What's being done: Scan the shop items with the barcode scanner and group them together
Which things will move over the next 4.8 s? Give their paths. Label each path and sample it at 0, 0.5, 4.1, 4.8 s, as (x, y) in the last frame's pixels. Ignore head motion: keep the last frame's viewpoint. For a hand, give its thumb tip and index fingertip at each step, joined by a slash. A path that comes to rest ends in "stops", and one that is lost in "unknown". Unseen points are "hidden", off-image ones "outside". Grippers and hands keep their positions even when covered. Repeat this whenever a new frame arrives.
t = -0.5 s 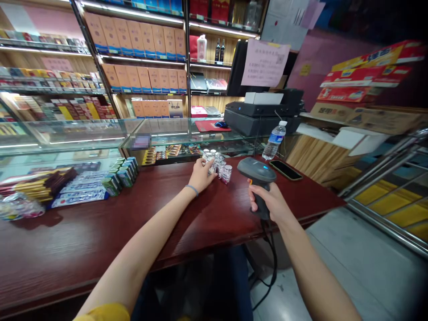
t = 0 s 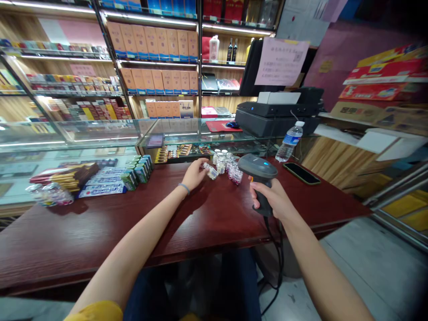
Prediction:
black barcode scanner: (259, 174) (218, 165) (231, 168) (282, 179)
small clear candy bottle: (211, 171) (165, 165) hidden hidden
left hand: (208, 170)/(209, 161) (157, 166)/(155, 160) unknown
right hand: (249, 182)/(249, 181) (211, 175)/(212, 175) (222, 176)/(228, 185) (271, 187)/(276, 195)

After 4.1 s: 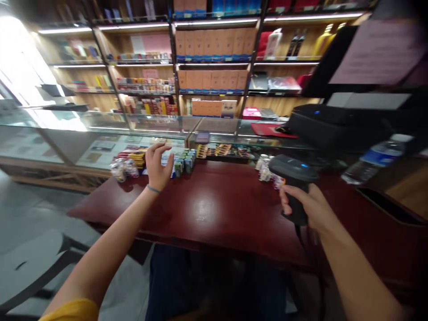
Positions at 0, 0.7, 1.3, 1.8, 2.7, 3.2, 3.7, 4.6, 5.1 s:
black barcode scanner: (294, 177) (375, 207) (354, 201) (294, 178) (266, 176) (269, 178) stops
small clear candy bottle: hidden (285, 177) (280, 186) (224, 166) (213, 159) (193, 160) (129, 173) (127, 171) (125, 169)
right hand: (281, 185)/(287, 195) (352, 213)/(358, 225) (336, 208)/(339, 214) (282, 185)/(283, 186) (257, 184)/(264, 192) (259, 184)/(266, 195) stops

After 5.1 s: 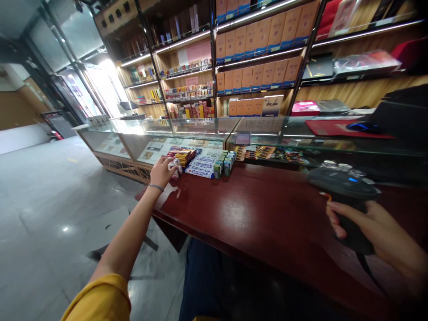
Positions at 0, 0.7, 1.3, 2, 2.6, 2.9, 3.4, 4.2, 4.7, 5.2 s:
black barcode scanner: (343, 193) outside outside outside (336, 186) (326, 190) (343, 190) hidden hidden hidden
small clear candy bottle: hidden hidden (363, 195) (339, 191) (252, 162) (253, 163) (252, 164) (162, 170) (167, 178) (169, 176)
left hand: (176, 166)/(174, 160) (272, 172)/(275, 167) (369, 201)/(379, 180) (331, 190)/(324, 179) (247, 164)/(239, 161) (248, 163)/(241, 160) (247, 163)/(242, 156) (165, 166)/(160, 162) (172, 172)/(165, 170) (173, 171)/(165, 164)
right hand: (324, 201)/(334, 216) outside outside outside (320, 194)/(331, 201) (312, 202)/(324, 212) (326, 199)/(339, 213) unknown

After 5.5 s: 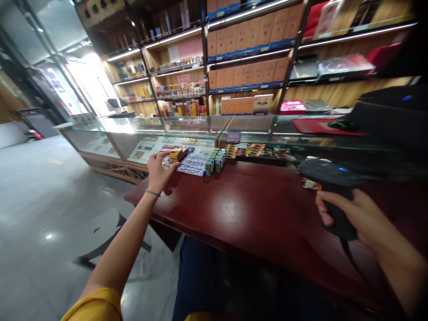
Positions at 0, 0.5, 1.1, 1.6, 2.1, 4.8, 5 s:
black barcode scanner: (331, 183) (416, 202) outside outside (316, 174) hidden (314, 183)
small clear candy bottle: hidden (327, 179) (320, 178) (306, 177) (249, 169) (149, 174) (150, 173)
left hand: (178, 163)/(171, 154) (272, 169)/(274, 160) (317, 181)/(325, 168) (293, 179)/(295, 169) (243, 162)/(240, 159) (152, 165)/(152, 167) (153, 165)/(152, 167)
right hand: (313, 191)/(322, 201) (386, 209)/(392, 212) outside (407, 214)/(408, 213) (306, 183)/(307, 184) unknown

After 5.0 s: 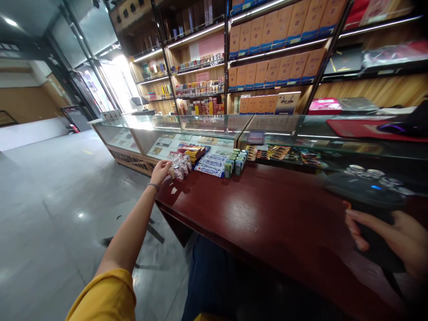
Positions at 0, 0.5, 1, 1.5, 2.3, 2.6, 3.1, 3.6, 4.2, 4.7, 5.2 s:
black barcode scanner: (366, 198) (406, 198) outside outside outside (377, 185) (358, 202) (365, 201) stops
small clear candy bottle: hidden hidden hidden (385, 192) (319, 185) (284, 172) (269, 161) (271, 162) (199, 166) (193, 166) (194, 164)
left hand: (173, 162)/(172, 164) (190, 151)/(188, 146) (330, 178)/(333, 169) (395, 201)/(413, 184) (308, 185)/(306, 176) (275, 175)/(271, 166) (262, 167)/(257, 159) (263, 163)/(259, 153) (201, 163)/(203, 158) (197, 163)/(196, 161) (197, 161)/(197, 158)
right hand: (339, 207)/(349, 219) (375, 204)/(379, 208) outside outside outside (357, 193)/(356, 192) (339, 212)/(349, 226) (345, 209)/(357, 229) stops

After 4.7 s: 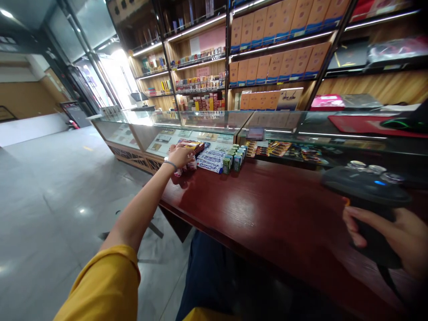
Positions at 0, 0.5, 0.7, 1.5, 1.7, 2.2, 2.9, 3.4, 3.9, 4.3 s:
black barcode scanner: (366, 195) (365, 195) (366, 194) outside outside outside (402, 196) (352, 200) (372, 198) (372, 196)
small clear candy bottle: hidden hidden hidden hidden (352, 174) (351, 177) (272, 166) (270, 157) (262, 150) (195, 161)
left hand: (195, 159)/(194, 156) (195, 157)/(195, 154) (195, 157)/(196, 152) (328, 168)/(337, 161) (352, 177)/(366, 161) (354, 181)/(372, 174) (267, 160)/(266, 153) (261, 153)/(261, 146) (255, 148)/(254, 138) (199, 157)/(199, 150)
right hand: (340, 205)/(351, 222) (342, 206)/(352, 224) (340, 205)/(353, 224) outside outside outside (378, 203)/(372, 203) (335, 212)/(351, 231) (347, 207)/(361, 225) (345, 206)/(356, 227)

